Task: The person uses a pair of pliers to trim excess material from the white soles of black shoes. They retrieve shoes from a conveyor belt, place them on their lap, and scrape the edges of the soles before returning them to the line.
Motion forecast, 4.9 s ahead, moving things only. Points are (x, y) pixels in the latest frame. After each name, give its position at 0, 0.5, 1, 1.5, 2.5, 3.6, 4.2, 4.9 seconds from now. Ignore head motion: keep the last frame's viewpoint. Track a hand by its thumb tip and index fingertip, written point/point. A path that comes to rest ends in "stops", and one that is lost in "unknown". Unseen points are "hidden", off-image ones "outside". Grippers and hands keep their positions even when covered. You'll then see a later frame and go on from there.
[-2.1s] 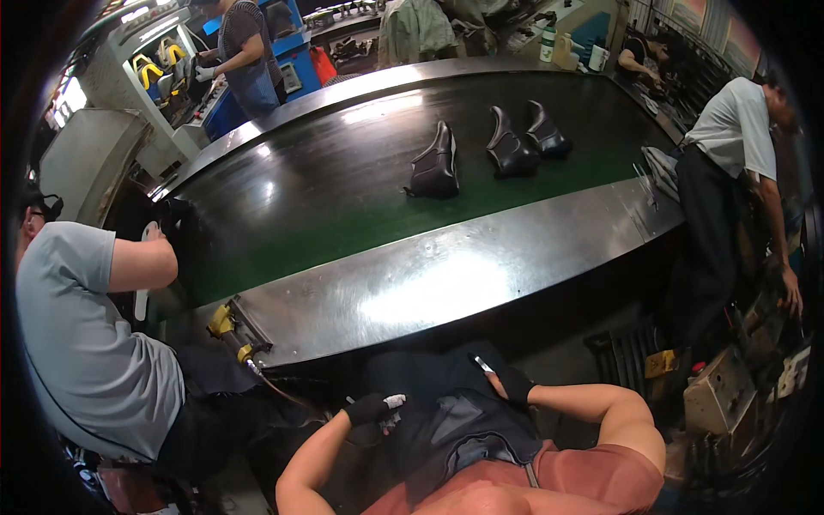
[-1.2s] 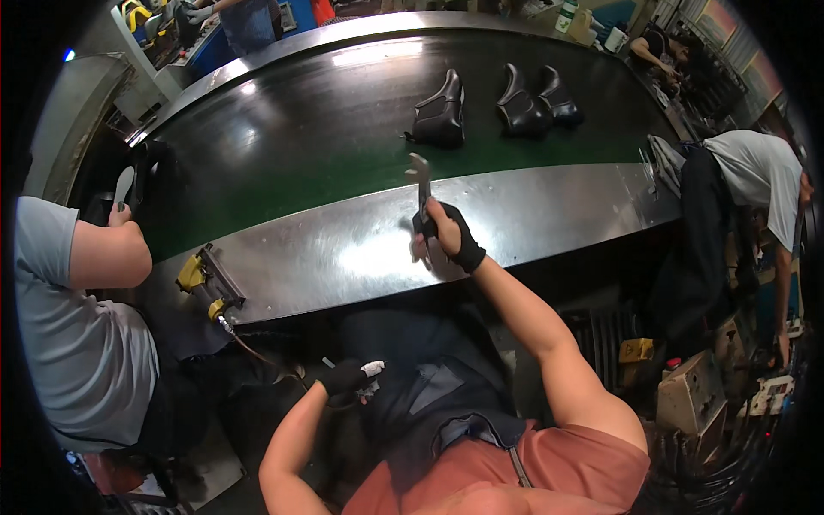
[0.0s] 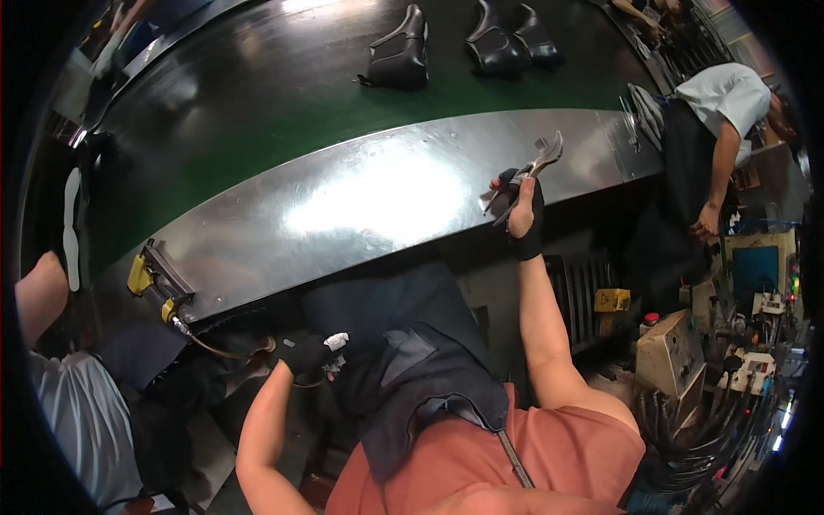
metal lasting pliers: (530, 171) (538, 197) (540, 213) (533, 250) (547, 225) (515, 237) (483, 263) (487, 264)
left hand: (341, 343)/(347, 346) (339, 345)/(343, 353) (340, 342)/(336, 362) (342, 343)/(336, 365) (343, 340)/(341, 365) (341, 345)/(344, 356) (341, 344)/(340, 364) (342, 343)/(340, 363)
right hand: (533, 178)/(505, 178) (533, 205)/(504, 182) (529, 224)/(512, 193) (518, 244)/(502, 228) (534, 223)/(520, 217) (505, 236)/(506, 233) (494, 256)/(487, 243) (496, 251)/(491, 238)

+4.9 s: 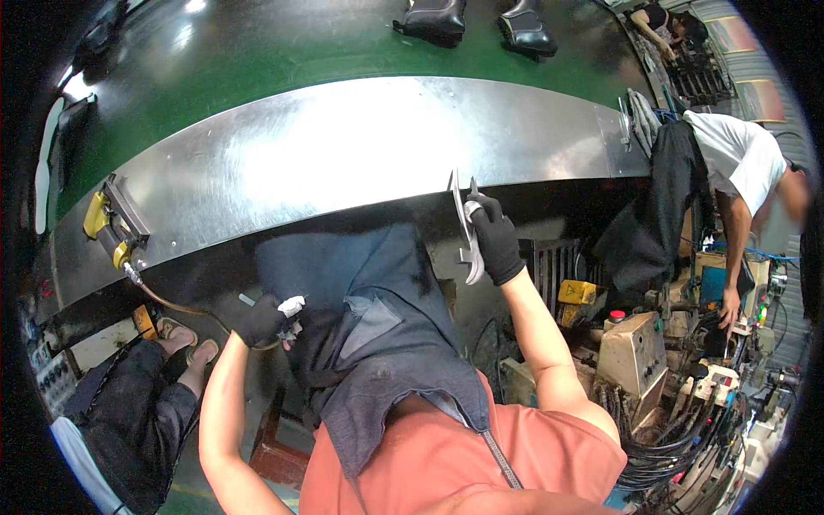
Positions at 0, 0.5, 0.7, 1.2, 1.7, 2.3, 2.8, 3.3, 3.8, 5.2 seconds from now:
metal lasting pliers: (467, 232) (472, 233) (470, 233) (469, 231) (483, 225) (535, 203) (533, 208) (532, 212) (526, 223) (510, 225)
right hand: (478, 220)/(475, 205) (467, 217)/(478, 204) (461, 220)/(474, 208) (465, 222)/(471, 205) (475, 216)/(479, 202) (533, 193)/(501, 189) (522, 196)/(500, 194) (531, 196)/(506, 189) (513, 206)/(503, 197) (501, 199)/(506, 188)

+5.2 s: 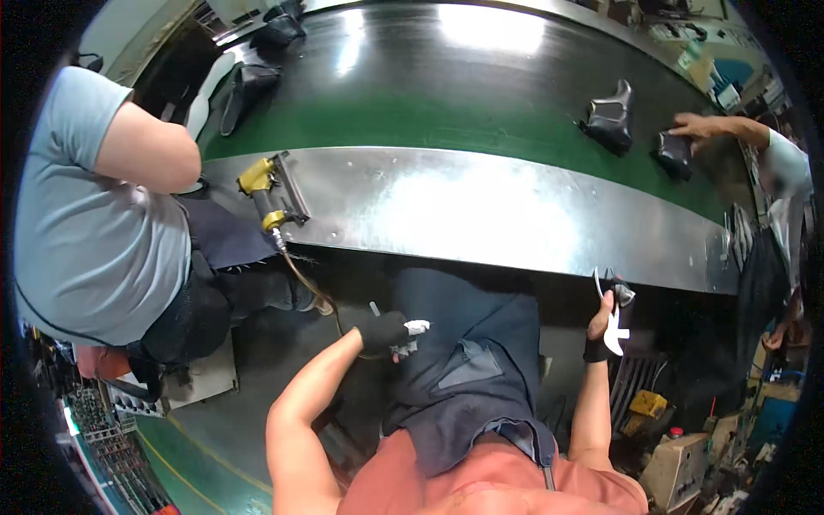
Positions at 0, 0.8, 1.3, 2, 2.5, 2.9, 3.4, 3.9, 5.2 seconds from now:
metal lasting pliers: (612, 315) (512, 329) (507, 315) (514, 321) (466, 334) (442, 354) (453, 354) (479, 317) (506, 317)
left hand: (424, 328)/(417, 344) (424, 324)/(410, 347) (422, 324)/(408, 347) (424, 330)/(408, 353) (442, 339)/(446, 342) (428, 319)/(440, 329) (421, 299)/(434, 313) (440, 313)/(444, 302) (361, 114)/(340, 97)
right hand: (611, 291)/(616, 283) (510, 338)/(514, 324) (506, 326)/(513, 313) (512, 335)/(520, 321) (479, 357)/(477, 348) (450, 372)/(447, 370) (458, 367)/(459, 369) (488, 337)/(490, 342) (508, 324)/(513, 336)

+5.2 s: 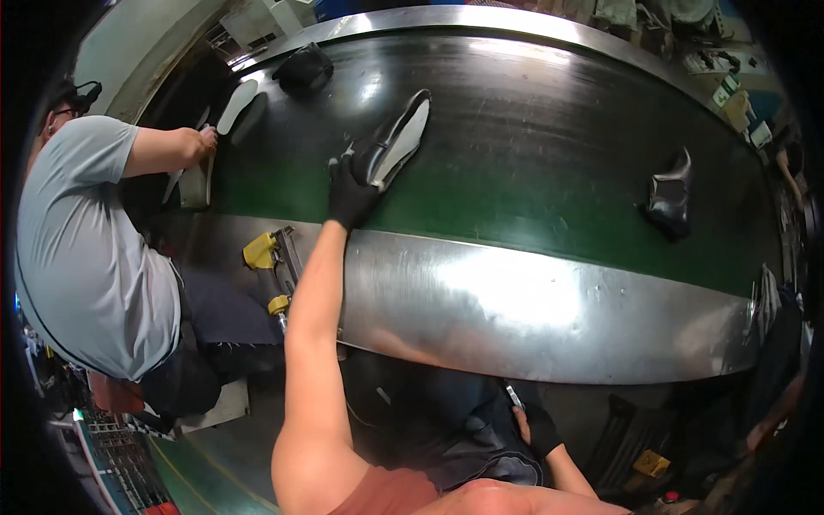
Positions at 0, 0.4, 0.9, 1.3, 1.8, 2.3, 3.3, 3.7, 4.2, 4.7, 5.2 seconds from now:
metal lasting pliers: (515, 399) (523, 404) (548, 452) (509, 473) (481, 490) (497, 475) (505, 496) (521, 451) (505, 454) (495, 444) (493, 462)
black ankle boot with white sole: (390, 142) (422, 238) outside outside outside outside outside (467, 492) (472, 481) (475, 455) (467, 464)
left hand: (371, 179)/(347, 158) (341, 246)/(350, 240) (445, 510)/(466, 497) outside/(469, 498) (461, 513)/(466, 507) (466, 504)/(468, 492) (452, 482)/(453, 463) (440, 426)/(471, 422) (458, 467)/(454, 435) (466, 421)/(459, 397) (443, 452)/(465, 446)
right hand: (516, 408)/(520, 416) (521, 418)/(521, 418) (535, 475)/(524, 467) (487, 510)/(495, 479) outside/(474, 489) (476, 509)/(483, 481) outside/(488, 486) (481, 489)/(504, 457) (513, 470)/(520, 469) (508, 456)/(535, 454) (500, 476)/(506, 474)

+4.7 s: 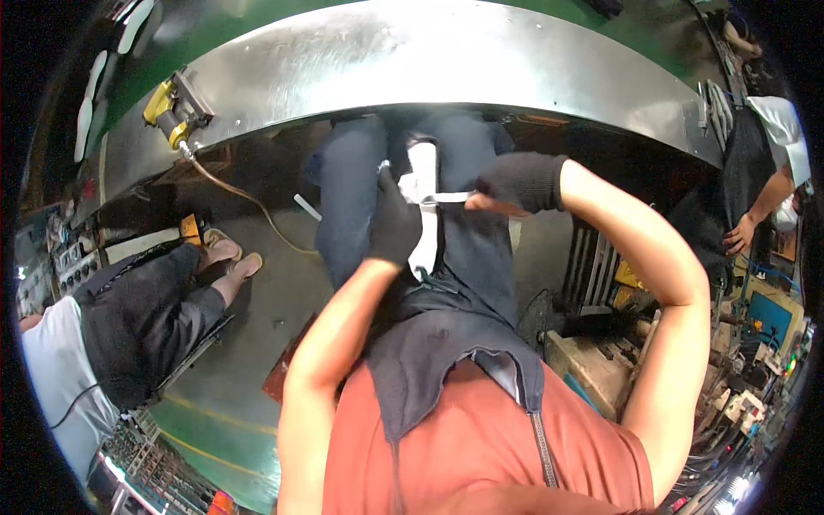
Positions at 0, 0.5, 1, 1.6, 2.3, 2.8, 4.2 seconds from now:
metal lasting pliers: (444, 197) (453, 238) (452, 239) (500, 276) (460, 221) (463, 217) (393, 355)
black ankle boot with white sole: (420, 206) (426, 218) (430, 217) (392, 257) (437, 194) (437, 189) (444, 188)
left hand: (405, 198)/(389, 170) (392, 246)/(416, 237) (405, 259)/(424, 249) (352, 304)/(331, 258) (436, 255)/(407, 221) (435, 255)/(412, 218) (441, 193)/(415, 165)
right hand: (466, 207)/(499, 206) (468, 251)/(476, 255) (464, 253)/(474, 252) (517, 294)/(523, 287) (480, 245)/(502, 241) (483, 222)/(500, 206) (434, 328)/(450, 302)

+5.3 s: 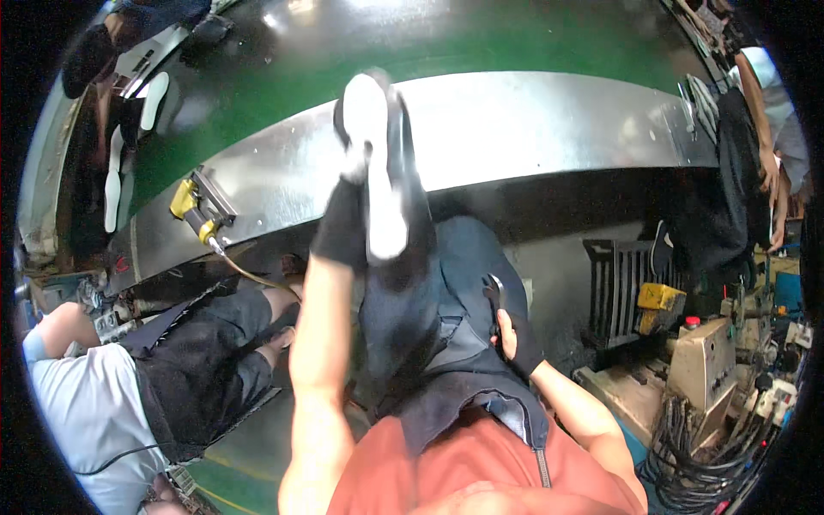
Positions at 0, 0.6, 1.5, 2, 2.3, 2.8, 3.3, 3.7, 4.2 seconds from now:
metal lasting pliers: (494, 304) (483, 258) (481, 271) (482, 270) (478, 266) (487, 265) (503, 274) (448, 260) (448, 314)
black ankle boot with white sole: (377, 167) (406, 5) (406, 5) (406, 5) (406, 5) (406, 5) (406, 5) (406, 5) hidden
black ankle boot with white sole: hidden hidden (248, 69) (248, 69) (248, 69) (271, 60) (289, 269) (444, 358) (446, 373)
left hand: (366, 155)/(394, 171) (404, 318)/(406, 324) (390, 321)/(394, 337) (321, 164)/(300, 137) (223, 99)/(205, 98) (270, 102)/(247, 93) (268, 287)/(251, 243) (464, 384)/(451, 331) (429, 353)/(431, 341)
right hand: (501, 310)/(497, 331) (490, 266)/(489, 282) (482, 282)/(482, 272) (483, 281)/(482, 266) (477, 272)/(476, 279) (485, 275)/(485, 269) (505, 290)/(492, 307) (449, 310)/(445, 284) (443, 363)/(437, 322)

